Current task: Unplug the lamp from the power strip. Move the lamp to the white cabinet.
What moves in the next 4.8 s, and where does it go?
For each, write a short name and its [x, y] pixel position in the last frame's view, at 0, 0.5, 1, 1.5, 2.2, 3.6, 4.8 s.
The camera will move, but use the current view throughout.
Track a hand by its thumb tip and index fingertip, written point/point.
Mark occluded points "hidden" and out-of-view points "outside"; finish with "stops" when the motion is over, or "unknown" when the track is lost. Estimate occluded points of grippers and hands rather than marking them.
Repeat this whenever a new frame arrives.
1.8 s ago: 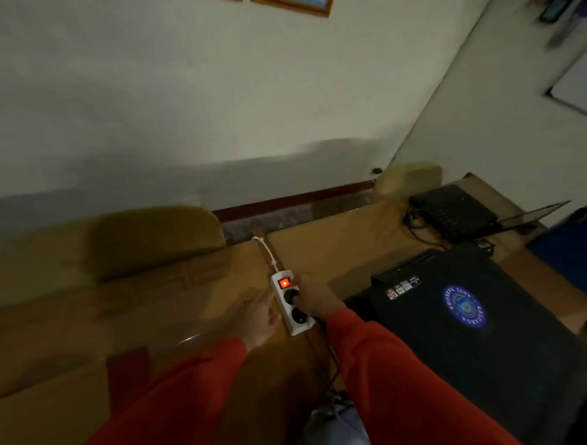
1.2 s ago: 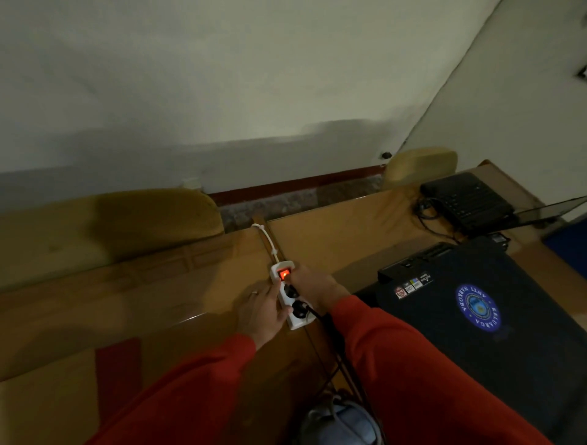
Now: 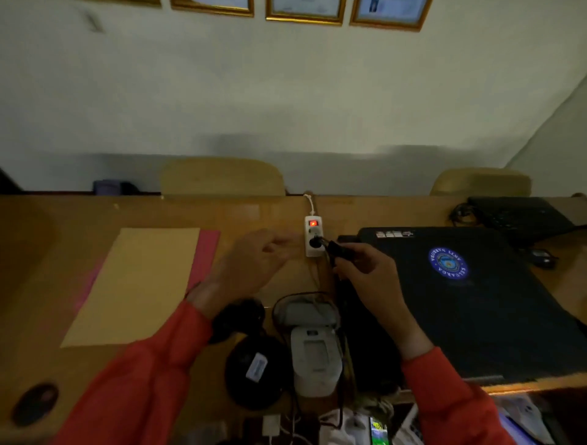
black desk lamp: [249, 349] [245, 354] [229, 358] [219, 342] outside hidden hidden
black lamp plug with cord: [339, 250] [319, 308] [305, 326] [298, 323] [125, 287] hidden hidden
left hand: [288, 253]/[291, 238] [260, 311]/[255, 292] [242, 326]/[237, 297] [235, 310]/[201, 295] outside unknown
right hand: [336, 260]/[337, 244] [318, 318]/[318, 305] [303, 337]/[304, 326] [297, 332]/[294, 319] [140, 304]/[111, 296] unknown

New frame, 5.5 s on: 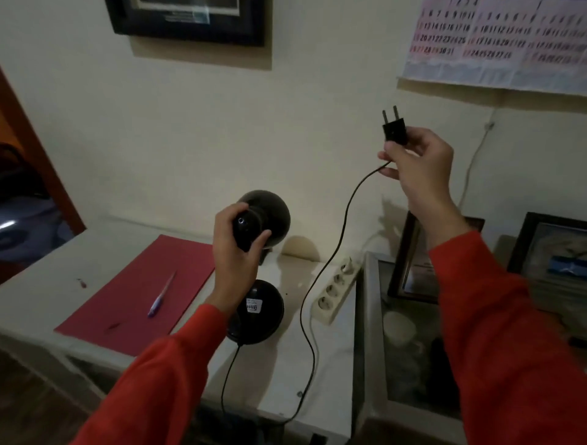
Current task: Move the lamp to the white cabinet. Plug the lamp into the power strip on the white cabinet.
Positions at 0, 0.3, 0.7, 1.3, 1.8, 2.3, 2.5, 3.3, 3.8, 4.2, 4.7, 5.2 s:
black desk lamp: [255, 266] [262, 273] [262, 276] [255, 273] stops
black lamp plug with cord: [395, 131] [368, 180] [369, 226] [356, 257] [336, 281] [332, 284] stops
left hand: [265, 231]/[246, 205] [267, 241]/[251, 217] [277, 242]/[264, 217] [326, 291]/[332, 278] [324, 311]/[322, 294] stops
right hand: [388, 142]/[395, 131] [365, 192]/[370, 177] [370, 234]/[369, 220] [359, 264]/[351, 253] [343, 285]/[338, 282] [343, 284]/[336, 285] [341, 282]/[333, 282] [343, 277]/[336, 281] [343, 277]/[339, 280] [341, 281]/[337, 281] [339, 283]/[338, 281] [338, 286]/[335, 285]

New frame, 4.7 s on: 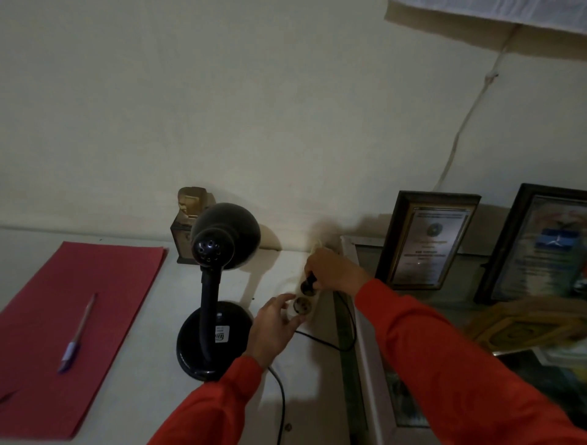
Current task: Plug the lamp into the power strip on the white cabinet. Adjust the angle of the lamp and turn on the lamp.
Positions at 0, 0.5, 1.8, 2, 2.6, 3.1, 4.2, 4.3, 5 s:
black desk lamp: [210, 288] [210, 288] [214, 289] [214, 288] [229, 283] [241, 271] [220, 263] [215, 262] [219, 258]
left hand: [304, 315]/[296, 294] [305, 314]/[296, 295] [226, 358]/[220, 321] [220, 355]/[229, 328] [219, 357]/[240, 326] [245, 347]/[246, 311] [242, 336]/[225, 299] [238, 333]/[220, 298] [253, 325]/[226, 300]
right hand: [315, 279]/[313, 276] [314, 281]/[310, 280] [294, 339]/[290, 337] [300, 308]/[296, 312] [199, 262]/[240, 219] [234, 237]/[237, 209] [244, 281]/[244, 268] [241, 283]/[240, 267] [293, 309]/[292, 304]

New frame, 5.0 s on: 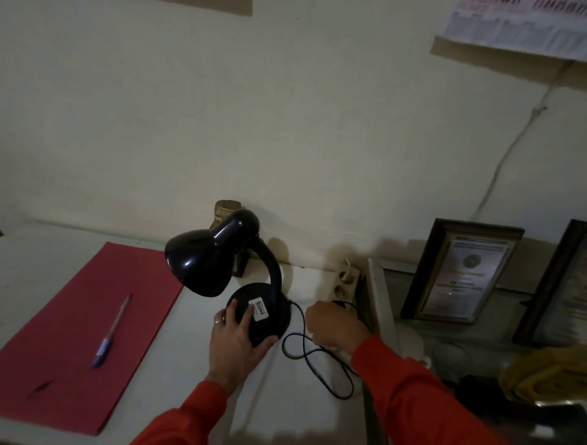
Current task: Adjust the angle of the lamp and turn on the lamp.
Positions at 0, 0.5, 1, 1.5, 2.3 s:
black desk lamp: [248, 271] [259, 261] [275, 250] stops
left hand: [275, 341]/[250, 313] [284, 322]/[267, 293] [287, 311]/[276, 282] [271, 312]/[268, 284] [264, 318]/[268, 287]
right hand: [316, 329]/[315, 324] [285, 271]/[289, 266] [299, 263]/[303, 261] [286, 309]/[288, 296] [291, 317]/[292, 308]

